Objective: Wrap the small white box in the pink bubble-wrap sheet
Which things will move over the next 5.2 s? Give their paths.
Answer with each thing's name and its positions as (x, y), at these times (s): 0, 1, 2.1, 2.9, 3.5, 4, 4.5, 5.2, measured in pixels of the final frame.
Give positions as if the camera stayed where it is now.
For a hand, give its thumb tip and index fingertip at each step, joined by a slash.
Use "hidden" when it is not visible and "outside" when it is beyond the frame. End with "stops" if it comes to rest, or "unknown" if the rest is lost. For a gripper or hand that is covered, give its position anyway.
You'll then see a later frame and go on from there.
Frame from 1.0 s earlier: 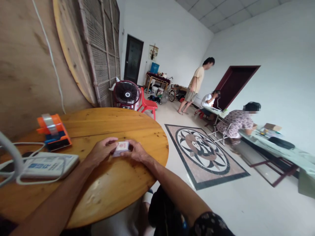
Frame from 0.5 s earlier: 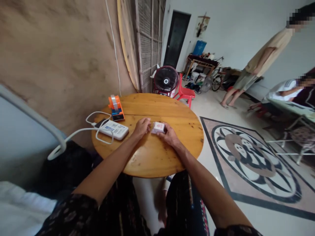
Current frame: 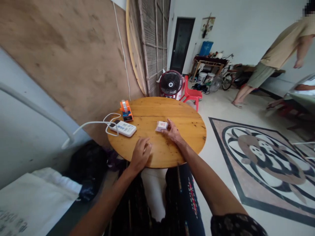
left hand: (149, 146)/(150, 139) outside/(101, 229) outside outside/(139, 235) outside outside/(136, 234) outside/(136, 230) (133, 232)/(139, 228)

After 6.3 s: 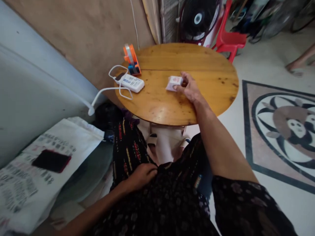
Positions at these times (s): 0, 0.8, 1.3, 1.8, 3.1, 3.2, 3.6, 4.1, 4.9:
left hand: (158, 170)/(163, 170) (158, 168)/(161, 166) (160, 167)/(163, 165) (161, 163)/(165, 161) (168, 87)/(170, 70) (169, 87)/(171, 70) (169, 88)/(172, 72) (170, 86)/(172, 68) (171, 85)/(173, 70)
right hand: (173, 87)/(178, 72) (172, 88)/(178, 73) (172, 89)/(177, 73) (174, 89)/(179, 73) (172, 89)/(173, 72) (172, 90)/(174, 72) (173, 90)/(175, 72) (176, 85)/(179, 70) (174, 87)/(174, 77)

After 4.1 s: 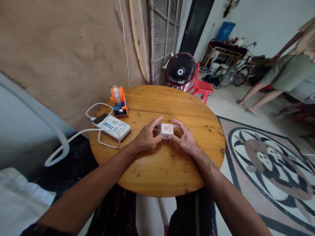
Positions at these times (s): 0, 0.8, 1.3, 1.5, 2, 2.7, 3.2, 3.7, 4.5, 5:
small white box: (167, 130) (165, 130) (166, 131) (166, 132) (167, 135) (167, 135) (168, 136) (167, 137) stops
pink bubble-wrap sheet: (166, 131) (165, 131) (165, 132) (165, 132) (166, 136) stops
left hand: (161, 136)/(163, 118) (162, 136)/(164, 119) (161, 139)/(162, 118) (160, 138)/(161, 118) (158, 141)/(167, 121) (159, 141)/(166, 121) (160, 142)/(168, 122) (166, 142)/(165, 122) (168, 144)/(167, 123) (168, 146)/(169, 121)
right hand: (168, 136)/(170, 120) (165, 137)/(165, 126) (165, 140)/(170, 119) (166, 140)/(168, 122) (168, 135)/(168, 129) (169, 134)/(170, 131) (172, 131)/(171, 132) (176, 129)/(174, 131) (177, 129)/(175, 132) (180, 127)/(178, 130)

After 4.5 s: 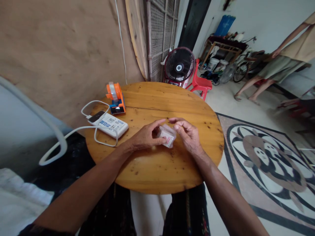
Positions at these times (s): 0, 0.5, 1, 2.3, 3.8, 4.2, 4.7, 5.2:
small white box: (167, 138) (166, 137) (162, 138) (163, 137) (170, 138) (168, 134) (165, 128) (165, 128)
pink bubble-wrap sheet: (167, 136) (167, 134) (166, 132) (166, 129) (169, 130) (168, 126) (168, 124) (168, 123)
left hand: (166, 141)/(166, 120) (166, 143)/(167, 118) (165, 138)/(163, 117) (160, 127)/(164, 126) (163, 131)/(167, 120) (161, 128)/(162, 116) (157, 123)/(158, 114) (159, 124)/(162, 114)
right hand: (176, 126)/(174, 129) (178, 124)/(176, 127) (181, 121)/(179, 124) (178, 99)/(177, 105) (167, 119)/(174, 123) (178, 114)/(178, 118) (178, 111)/(179, 114) (174, 106)/(173, 109)

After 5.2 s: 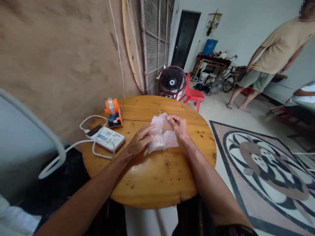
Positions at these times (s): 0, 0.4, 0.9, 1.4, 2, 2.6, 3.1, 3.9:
left hand: (153, 136)/(157, 126) (152, 134)/(153, 123) (151, 133)/(150, 127) (152, 135)/(149, 131) (142, 129)/(141, 125) (143, 128)/(142, 133) (145, 132)/(148, 130) (145, 129)/(148, 128)
right hand: (167, 118)/(167, 121) (172, 114)/(174, 122) (166, 119)/(166, 120) (160, 128)/(162, 122) (177, 128)/(177, 131) (172, 126)/(178, 132) (173, 121)/(169, 123) (170, 119)/(170, 122)

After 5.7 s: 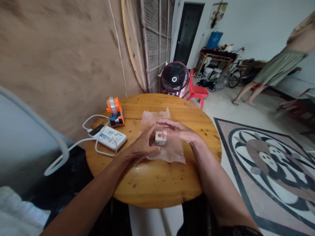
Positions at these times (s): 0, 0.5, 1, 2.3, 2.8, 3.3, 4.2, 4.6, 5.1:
small white box: (160, 138) (160, 138) hidden (193, 131) stops
pink bubble-wrap sheet: hidden (162, 142) (162, 140) (156, 146) (158, 139) (160, 139) stops
right hand: (164, 133)/(156, 122) (165, 141)/(159, 129) unknown

